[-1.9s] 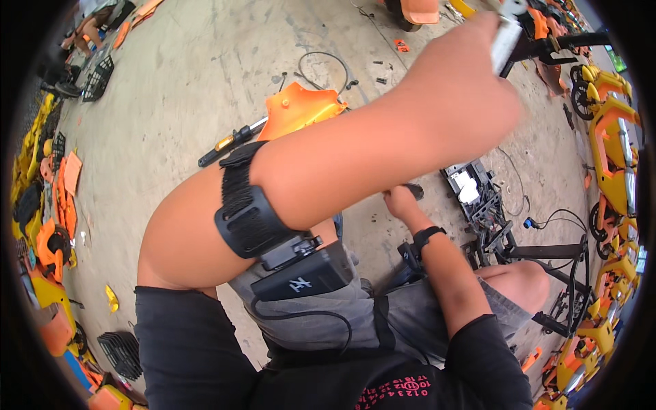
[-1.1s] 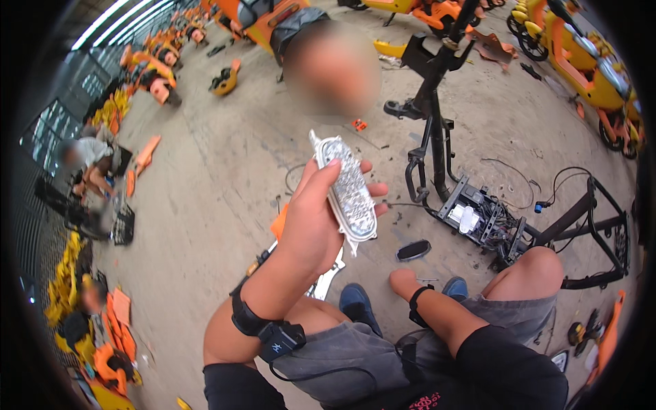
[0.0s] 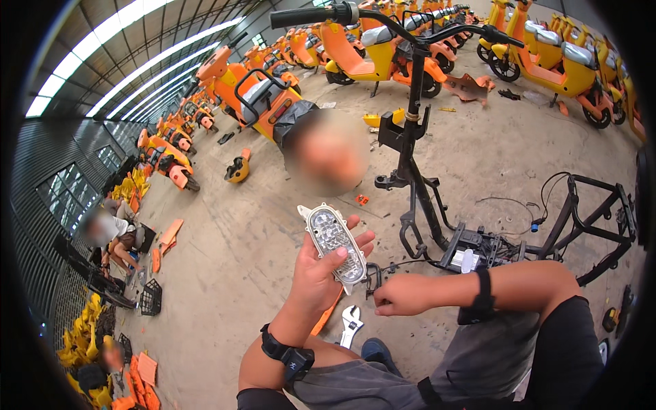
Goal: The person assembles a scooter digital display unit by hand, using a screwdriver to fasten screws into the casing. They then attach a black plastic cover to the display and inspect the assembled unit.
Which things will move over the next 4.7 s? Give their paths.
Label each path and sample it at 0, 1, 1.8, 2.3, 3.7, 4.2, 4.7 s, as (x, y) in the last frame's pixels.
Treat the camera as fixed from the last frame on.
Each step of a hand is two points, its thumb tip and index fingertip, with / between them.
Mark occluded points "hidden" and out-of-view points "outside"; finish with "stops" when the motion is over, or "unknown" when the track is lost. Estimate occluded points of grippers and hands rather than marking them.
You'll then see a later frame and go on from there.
oval silver display unit in white casing: (336, 246) (387, 226) (389, 214) (385, 215) (379, 221) stops
left hand: (348, 250)/(335, 214) (395, 224)/(388, 214) (402, 226)/(394, 208) (395, 221)/(392, 211) (391, 227)/(383, 214) (383, 225)/(379, 218) (388, 231)/(381, 218)
right hand: (379, 313)/(381, 307) (407, 254)/(407, 262) (403, 258)/(405, 259) (404, 251)/(405, 254) (411, 229)/(409, 227) stops

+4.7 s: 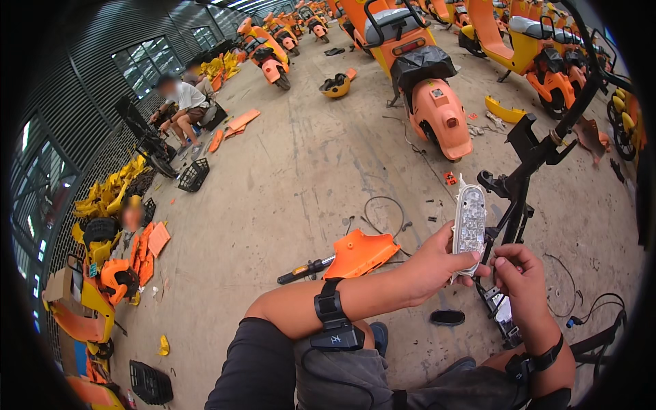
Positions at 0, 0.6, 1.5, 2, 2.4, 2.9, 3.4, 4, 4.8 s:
oval silver display unit in white casing: (469, 229) (474, 227) (481, 239) (466, 232) (462, 237) (461, 235) (459, 231) (464, 234) (468, 235)
left hand: (477, 253)/(476, 229) (482, 254)/(478, 228) (486, 267)/(484, 239) (468, 266)/(467, 239) (461, 262)/(460, 229) (461, 263)/(461, 230) (461, 266)/(464, 235) (466, 265)/(468, 237) (471, 271)/(473, 235)
right hand: (499, 259)/(497, 252) (500, 264)/(502, 260) (496, 271)/(499, 265) (483, 269)/(483, 261) (473, 270)/(470, 259) (471, 272)/(470, 262) (469, 270)/(466, 264) (476, 273)/(476, 268) (480, 272)/(479, 267)

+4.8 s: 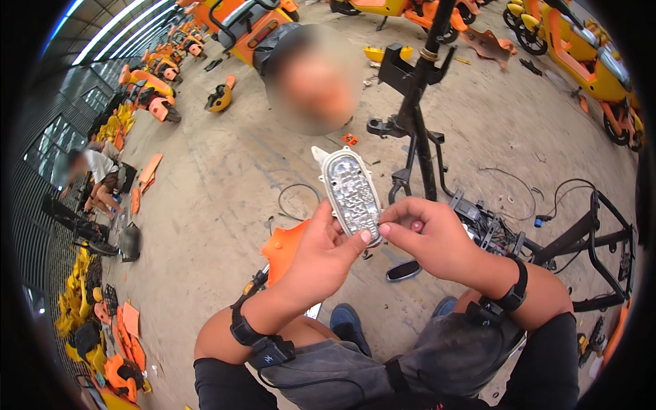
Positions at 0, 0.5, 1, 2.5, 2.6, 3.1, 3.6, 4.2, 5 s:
oval silver display unit in white casing: (353, 198) (368, 193) (374, 193) (357, 212) (355, 211) (353, 214) (364, 229) (373, 237) (375, 236)
screwdriver with black and red handle: (418, 228) (423, 225) hidden (420, 252) (423, 254) (432, 206) (428, 199) (420, 213) (421, 215)
left hand: (371, 233)/(361, 194) (379, 226)/(368, 191) (381, 228)/(371, 196) (367, 233)/(363, 212) (364, 234)/(362, 213) (356, 230)/(367, 212) (361, 241)/(373, 220) (371, 250)/(378, 229) (372, 253)/(379, 231)
right hand: (384, 229)/(384, 223) (391, 225)/(392, 221) (392, 221)/(395, 222) (379, 234)/(384, 236) (377, 233)/(383, 235) (423, 192)/(416, 149) (446, 182)/(453, 131) (433, 194)/(438, 141) (434, 195)/(438, 145)

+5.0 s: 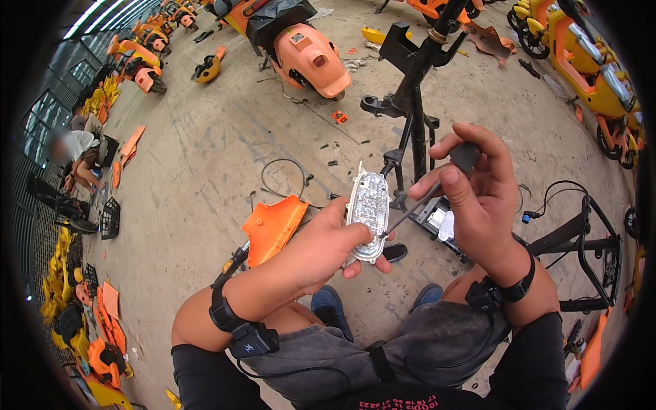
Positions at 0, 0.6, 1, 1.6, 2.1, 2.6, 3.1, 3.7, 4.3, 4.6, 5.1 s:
oval silver display unit in white casing: (369, 215) (370, 221) (367, 220) (367, 227) (366, 226) (366, 227) (364, 224) (364, 228) (371, 229) (369, 231) (362, 222)
screwdriver with black and red handle: (428, 195) (427, 202) (425, 202) (425, 197) (421, 193) (422, 198) (418, 197) (410, 202) (422, 199) (417, 202) (424, 218)
left hand: (367, 234)/(373, 210) (369, 237)/(374, 213) (365, 237)/(373, 212) (364, 242)/(377, 220) (363, 242)/(376, 217) (362, 243)/(376, 220) (362, 241)/(374, 216) (362, 242)/(373, 218) (369, 245)/(383, 222) (367, 244)/(380, 224) (362, 239)/(368, 213)
right hand: (444, 174)/(451, 122) (427, 191)/(437, 142) (455, 175)/(440, 134) (450, 164)/(429, 126) (430, 166)/(425, 125) (447, 162)/(433, 139) (438, 168)/(422, 134) (429, 165)/(413, 134) (438, 170)/(424, 130) (429, 183)/(418, 147) (415, 196)/(453, 189)

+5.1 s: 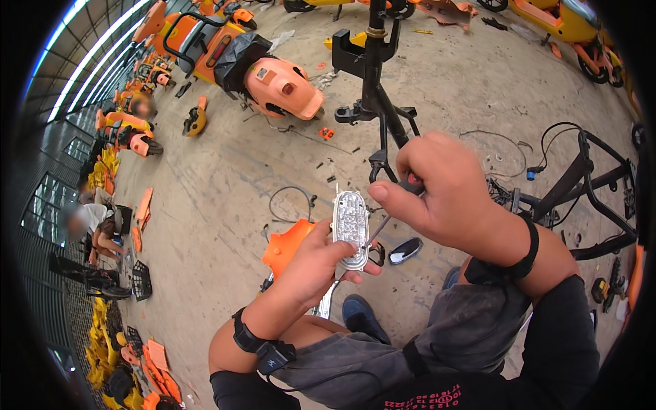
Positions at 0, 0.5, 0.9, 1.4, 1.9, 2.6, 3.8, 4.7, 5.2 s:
oval silver display unit in white casing: (351, 230) (354, 235) (354, 234) (338, 225) (321, 208) (322, 214) (314, 216) (314, 215) (284, 197)
screwdriver with black and red handle: (391, 214) (379, 217) (384, 213) (388, 207) (372, 205) (380, 202) (383, 208) (372, 201) (372, 211)
left hand: (353, 245)/(356, 220) (354, 247)/(360, 222) (354, 246)/(362, 222) (346, 243)/(348, 218) (327, 227)/(324, 196) (332, 232)/(326, 206) (326, 235)/(317, 207) (323, 232)/(313, 204) (303, 219)/(286, 191)
right hand: (375, 196)/(413, 178) (385, 213)/(349, 187) (374, 191)/(375, 180) (386, 181)/(413, 180) (389, 212)/(383, 185) (381, 183)/(396, 177) (391, 179)/(422, 208) (381, 190)/(395, 187) (380, 196)/(412, 220)

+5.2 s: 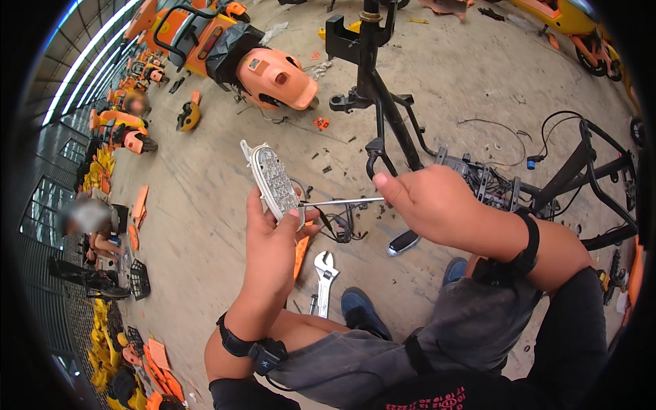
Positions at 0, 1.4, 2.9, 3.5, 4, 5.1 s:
oval silver display unit in white casing: (276, 187) (288, 194) (294, 193) (294, 189) (283, 182) (297, 187)
screwdriver with black and red handle: (369, 200) (368, 201) (373, 191) (366, 197) (372, 185) (375, 202)
left hand: (296, 210)/(278, 181) (303, 220)/(284, 187) (311, 215)/(294, 184) (309, 210)/(294, 180) (307, 210)/(283, 176) (315, 217)/(296, 184)
right hand: (377, 183)/(412, 209) (387, 178)/(394, 210) (380, 167)/(388, 169) (365, 193)/(384, 179) (383, 149)/(390, 182) (376, 176)/(389, 193)

